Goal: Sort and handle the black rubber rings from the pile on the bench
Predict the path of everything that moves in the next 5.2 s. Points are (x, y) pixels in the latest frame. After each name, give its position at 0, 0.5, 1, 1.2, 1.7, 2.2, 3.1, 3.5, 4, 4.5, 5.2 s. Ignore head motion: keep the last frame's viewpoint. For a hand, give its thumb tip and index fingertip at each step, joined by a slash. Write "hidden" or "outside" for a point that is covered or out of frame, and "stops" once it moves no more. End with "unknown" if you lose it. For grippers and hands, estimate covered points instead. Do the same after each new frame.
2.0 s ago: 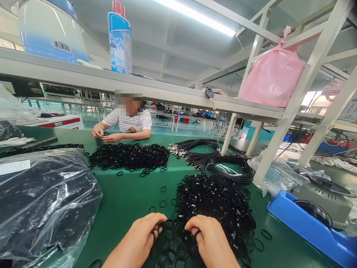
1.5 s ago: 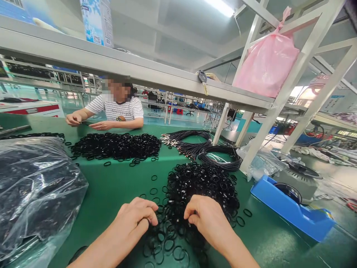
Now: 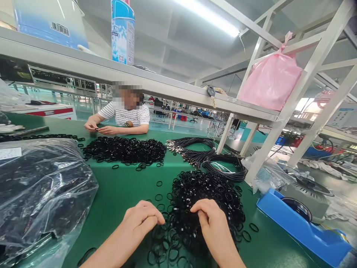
small bunch of black rubber rings: hidden hidden (146, 243) (150, 240) (156, 231) hidden hidden hidden hidden hidden hidden
left hand: (155, 217)/(162, 230) (115, 189)/(124, 187) (143, 225)/(149, 228) (139, 219)/(143, 224) (152, 218)/(157, 221) (146, 211)/(152, 206) (153, 224)/(160, 225) (139, 228)/(146, 224) (146, 236)/(154, 236) (155, 215)/(160, 214) (158, 226)/(160, 211)
right hand: (202, 212)/(191, 214) outside/(134, 267) (145, 244)/(145, 239) (148, 244)/(150, 233) (155, 231)/(154, 225) outside (177, 221)/(173, 229) outside (153, 242)/(147, 236) (171, 223)/(165, 214) (160, 229)/(155, 230)

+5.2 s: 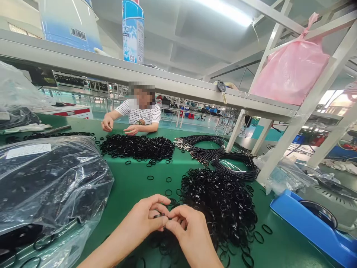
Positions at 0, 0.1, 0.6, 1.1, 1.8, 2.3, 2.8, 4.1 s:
left hand: (169, 219)/(171, 205) (170, 216)/(170, 205) (167, 213)/(167, 210) (154, 207)/(164, 201) (169, 214)/(171, 215) (169, 212)/(168, 212) (167, 216)/(168, 224) (138, 212)/(138, 217)
right hand: (171, 222)/(167, 223) (175, 221)/(169, 225) (184, 215)/(176, 215) (140, 266)/(128, 265) (171, 216)/(169, 216) (172, 217)/(172, 212) (173, 214)/(176, 209) (203, 206)/(193, 209)

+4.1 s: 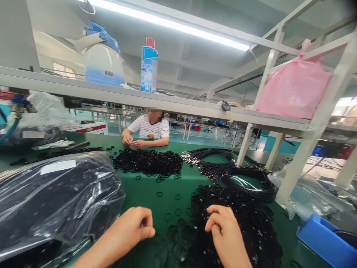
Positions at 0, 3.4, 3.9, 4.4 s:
black rubber ring: hidden (177, 245) (175, 233) hidden
right hand: (217, 228)/(206, 232) (185, 238)/(188, 236) (181, 247)/(181, 253) (186, 244)/(185, 248)

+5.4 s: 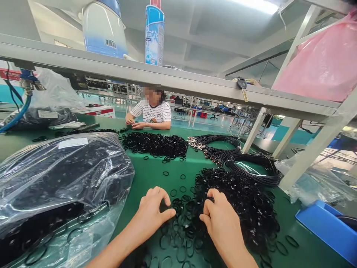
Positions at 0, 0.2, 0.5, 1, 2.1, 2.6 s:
left hand: (170, 208)/(169, 208) (165, 196)/(167, 197) (170, 198)/(173, 203) (187, 209)/(184, 217) (187, 205)/(177, 218) (187, 209)/(178, 218)
right hand: (208, 214)/(207, 217) (186, 232)/(185, 234) (160, 260)/(155, 265) (189, 213)/(185, 211) (196, 205)/(194, 210) (200, 200)/(198, 211)

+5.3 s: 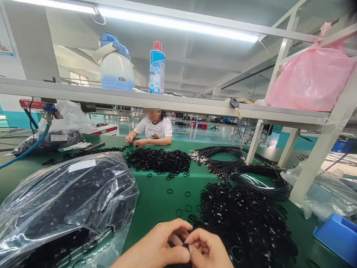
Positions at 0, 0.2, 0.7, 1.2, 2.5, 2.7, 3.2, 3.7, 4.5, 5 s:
black rubber ring: hidden hidden hidden (185, 237) (187, 239) (188, 241) (186, 245) (187, 244) (185, 244) (184, 240)
left hand: (187, 250)/(194, 237) (186, 238)/(189, 239) (186, 220)/(182, 230) (190, 236)/(188, 236) (189, 239)/(192, 237) (188, 243)/(192, 239) (184, 247)/(188, 247) (181, 247)/(188, 246) (180, 246)/(185, 246) (184, 242)/(186, 240)
right hand: (185, 246)/(185, 248) (191, 243)/(190, 240) (200, 241)/(194, 233) (192, 233)/(190, 235) (195, 232)/(194, 231) (194, 235)/(192, 233) (196, 245)/(190, 242) (196, 243)/(191, 240) (204, 244)/(195, 239) (209, 237)/(204, 237)

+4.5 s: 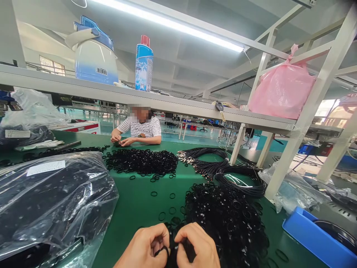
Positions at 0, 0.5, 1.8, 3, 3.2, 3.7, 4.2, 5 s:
left hand: (160, 255)/(165, 253) (164, 249)/(167, 247) (175, 247)/(175, 244) (174, 242)/(178, 244) (176, 245)/(180, 240) (169, 246)/(176, 238) (158, 230)/(167, 231) (170, 230)/(174, 233)
right hand: (185, 249)/(177, 245) (191, 241)/(186, 241) (184, 239)/(180, 235) (198, 227)/(189, 230) (188, 236)/(181, 238) (201, 236)/(187, 230) outside (184, 235)/(182, 237)

